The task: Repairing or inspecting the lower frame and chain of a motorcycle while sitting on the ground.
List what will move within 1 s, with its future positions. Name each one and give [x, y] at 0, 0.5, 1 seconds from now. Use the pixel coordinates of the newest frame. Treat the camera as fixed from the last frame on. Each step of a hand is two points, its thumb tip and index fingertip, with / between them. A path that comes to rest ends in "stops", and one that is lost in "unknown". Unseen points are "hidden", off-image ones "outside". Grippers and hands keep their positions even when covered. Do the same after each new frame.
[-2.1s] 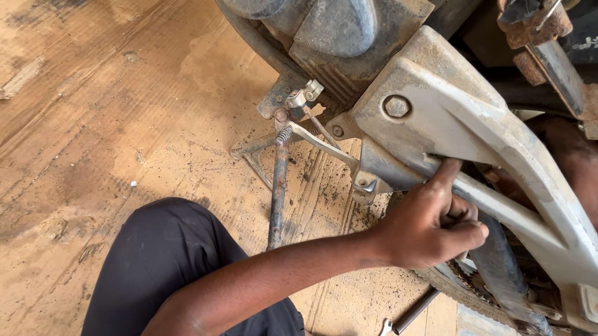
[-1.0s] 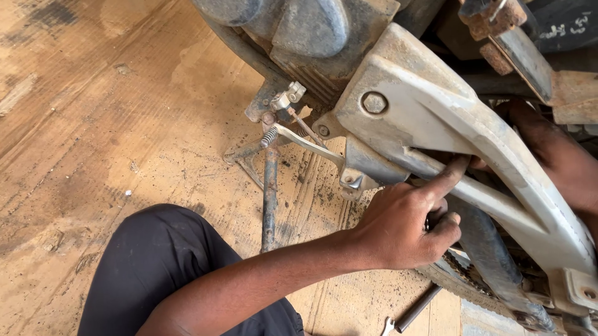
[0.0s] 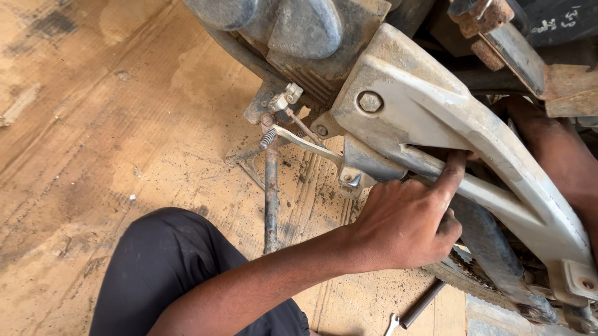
left hand: [446, 223]/[453, 144] [436, 207]/[453, 144] [450, 204]/[452, 160]
right hand: [478, 153]/[490, 125] [476, 165]/[487, 125] [484, 153]/[513, 95]

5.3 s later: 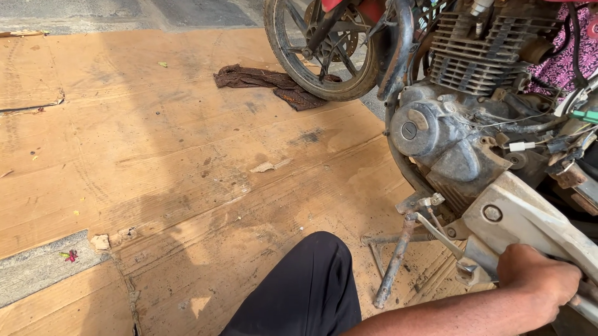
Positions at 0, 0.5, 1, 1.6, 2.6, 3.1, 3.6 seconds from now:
left hand: [570, 283]/[564, 282] [557, 273]/[555, 287] [564, 273]/outside [492, 227]/[513, 221] [524, 251]/[541, 239] [513, 252]/[534, 243] [507, 248]/[519, 236]

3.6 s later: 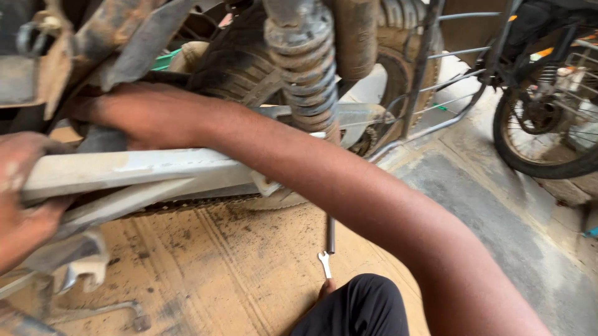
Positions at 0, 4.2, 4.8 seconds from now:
left hand: [72, 190]/[53, 168] [163, 130]/[147, 124] [150, 122]/[138, 118]

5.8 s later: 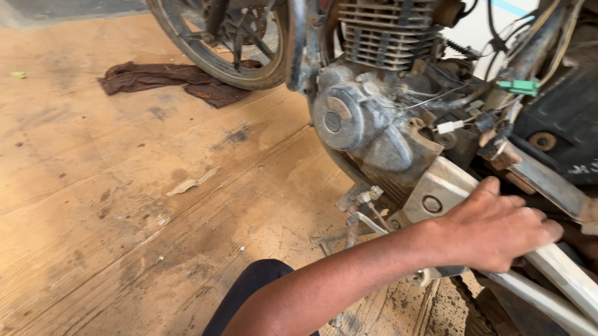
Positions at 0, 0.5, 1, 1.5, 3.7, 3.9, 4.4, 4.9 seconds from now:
left hand: [508, 245]/[543, 235] [471, 228]/[502, 220] [470, 223]/[496, 218] [469, 224]/[492, 219] [499, 225]/[530, 220] [483, 219]/[511, 214] [480, 217]/[504, 212] [481, 225]/[505, 219]
right hand: [540, 249]/[537, 229] [536, 265]/[526, 242] [525, 257]/[518, 236] [529, 258]/[519, 232] unknown

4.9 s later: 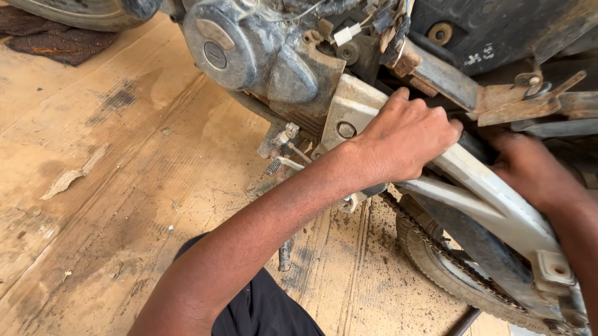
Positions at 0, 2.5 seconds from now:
left hand: [417, 145]/[439, 134] [450, 139]/[486, 125]

